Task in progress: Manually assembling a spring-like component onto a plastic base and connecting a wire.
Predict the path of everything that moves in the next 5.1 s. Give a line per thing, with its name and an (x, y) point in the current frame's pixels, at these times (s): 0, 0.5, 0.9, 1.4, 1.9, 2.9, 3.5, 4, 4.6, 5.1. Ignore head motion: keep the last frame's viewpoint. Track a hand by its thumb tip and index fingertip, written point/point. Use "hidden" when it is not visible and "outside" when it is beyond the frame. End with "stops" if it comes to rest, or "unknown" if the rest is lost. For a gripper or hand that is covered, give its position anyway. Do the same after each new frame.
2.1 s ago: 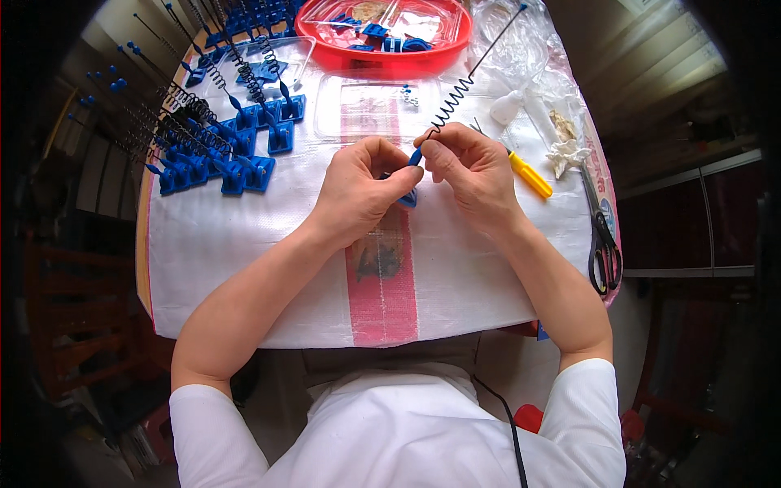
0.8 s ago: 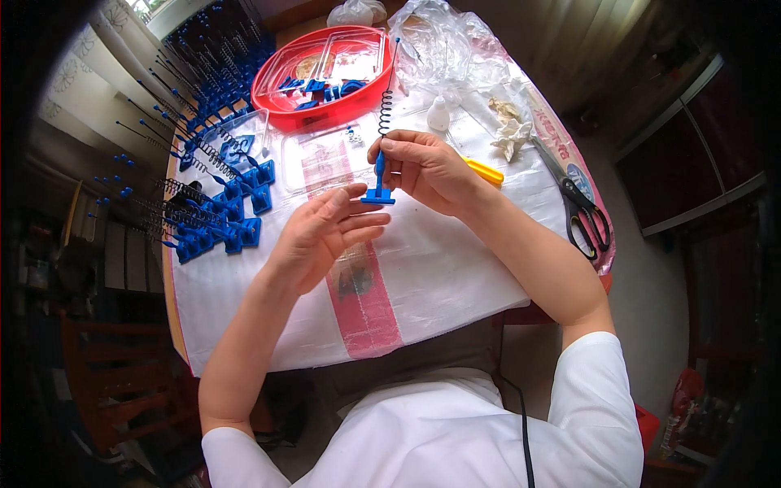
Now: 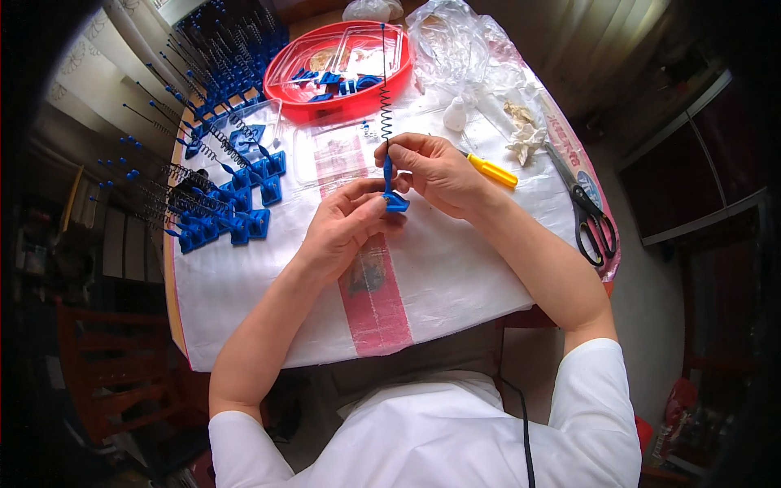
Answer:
coiled black antenna with blue base: (388, 168) (381, 181) (380, 183) (379, 188) (375, 187) (375, 189) (374, 189) (372, 190) (377, 189) (377, 156)
left hand: (380, 197)/(396, 184) (376, 190)/(390, 186) (376, 196)/(390, 193) (376, 195)/(391, 192) (374, 192)/(389, 191) (374, 194)/(390, 192) (374, 196)/(390, 192) (373, 197)/(389, 193) (380, 199)/(394, 194) (315, 178)/(317, 152)
right hand: (395, 148)/(378, 154) (386, 162)/(369, 166) (388, 167)/(370, 170) (385, 170)/(374, 174) (383, 173)/(375, 177) (380, 179)/(373, 181) (378, 181)/(370, 182) (378, 181)/(370, 181) (385, 180)/(377, 176) (395, 141)/(386, 131)

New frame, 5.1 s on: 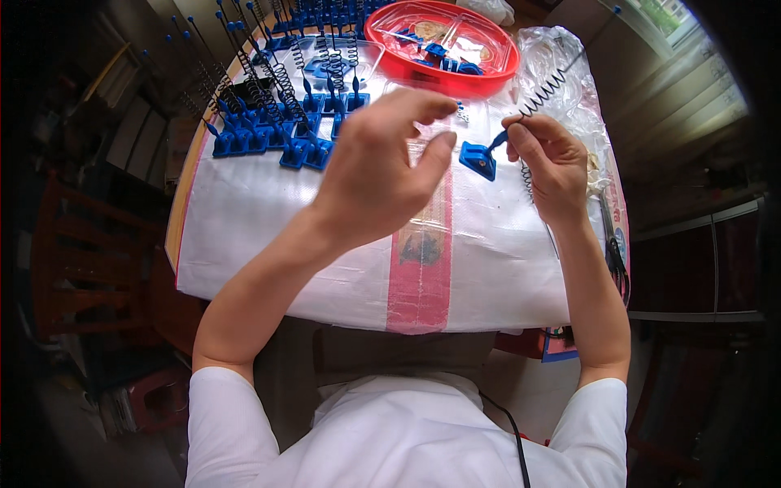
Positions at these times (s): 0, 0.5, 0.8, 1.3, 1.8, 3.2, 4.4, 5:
coiled black antenna with blue base: (499, 139) (367, 131) stops
coiled black antenna with blue base: (311, 138) (311, 138) (315, 135) (327, 192) (482, 188) (476, 177) stops
left hand: (443, 129)/(453, 107) (297, 154)/(294, 135) (319, 138)/(315, 132) (322, 180)/(327, 179) (484, 184)/(493, 203) (460, 178)/(470, 204) (468, 189)/(475, 199) (467, 192)/(470, 199)
right hand: (513, 134)/(507, 122) (371, 122)/(369, 113) (368, 128)/(370, 119) (445, 161)/(442, 144) (502, 153)/(477, 153) (481, 188)/(464, 174) stops

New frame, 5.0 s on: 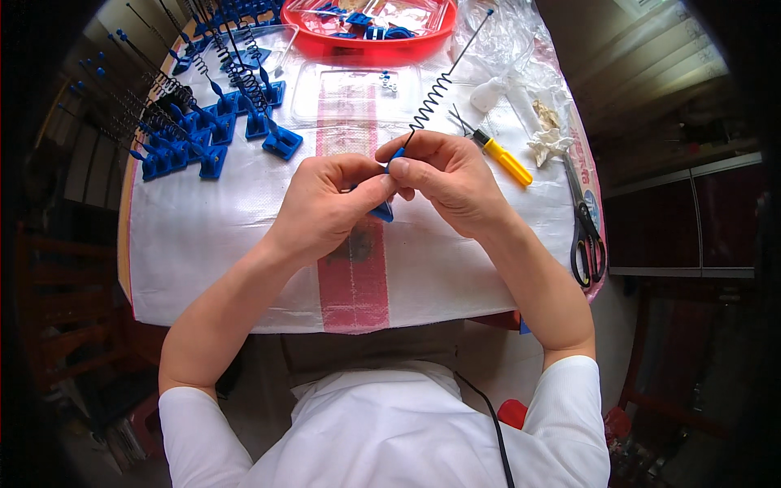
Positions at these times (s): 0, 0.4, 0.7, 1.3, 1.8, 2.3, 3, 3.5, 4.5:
coiled black antenna with blue base: (398, 155) (398, 145) (401, 144) (401, 144) (404, 143) (409, 143) (412, 142) (392, 152) (386, 157)
left hand: (388, 175)/(398, 180) (377, 162)/(396, 168) (396, 185)/(395, 167) (401, 195)/(390, 164) (396, 194)/(387, 148) (388, 179)/(384, 139) (397, 192)/(389, 140) (375, 159)/(404, 178) (378, 163)/(403, 177)
right hand: (395, 167)/(379, 157) (412, 153)/(390, 136) (409, 157)/(391, 136) (410, 156)/(391, 139) (410, 153)/(394, 138) (412, 153)/(398, 136) (416, 150)/(399, 136) (403, 150)/(378, 147) (395, 162)/(389, 163)

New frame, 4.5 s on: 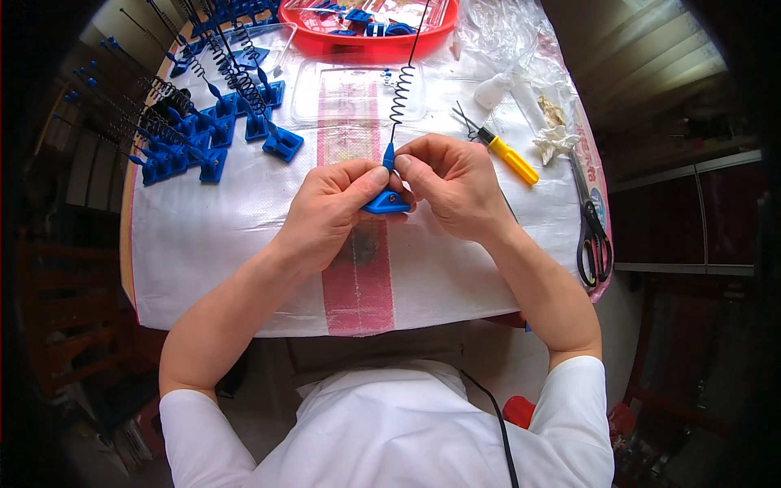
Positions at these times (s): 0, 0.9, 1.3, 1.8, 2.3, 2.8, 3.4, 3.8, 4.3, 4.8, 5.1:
left hand: (381, 165)/(406, 178) (386, 170)/(410, 185) (387, 174)/(409, 185) (387, 185)/(392, 189) (389, 182)/(403, 196) (389, 178)/(410, 197) (392, 183)/(412, 191) (387, 177)/(408, 179) (392, 178)/(409, 176) (397, 185)/(411, 186) (394, 185)/(409, 190)
right hand: (398, 164)/(392, 164) (400, 165)/(395, 169) (400, 166)/(395, 171) (401, 172)/(397, 175) (402, 171)/(396, 175) (406, 171)/(399, 174) (406, 177)/(394, 175) (403, 169)/(384, 156) (400, 168)/(378, 158) (406, 176)/(379, 163) (403, 175)/(378, 160)

